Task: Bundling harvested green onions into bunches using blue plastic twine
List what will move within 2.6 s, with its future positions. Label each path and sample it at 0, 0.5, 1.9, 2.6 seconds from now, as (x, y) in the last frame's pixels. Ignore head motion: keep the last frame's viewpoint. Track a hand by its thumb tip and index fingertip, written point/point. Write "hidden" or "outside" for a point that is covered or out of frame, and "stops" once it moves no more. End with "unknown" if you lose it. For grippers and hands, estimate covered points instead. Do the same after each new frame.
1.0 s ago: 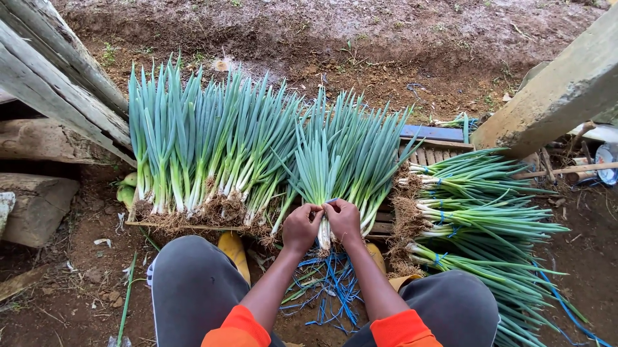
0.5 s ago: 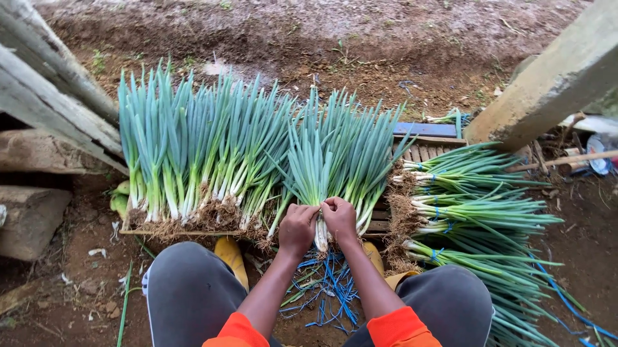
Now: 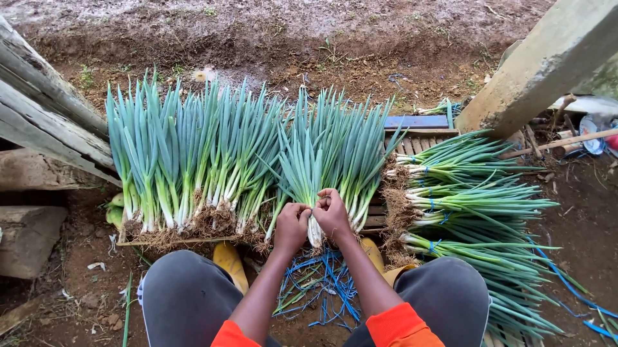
right hand: (316, 210)/(318, 196) (317, 210)/(311, 207) (321, 207)/(319, 209) (322, 210)/(319, 213)

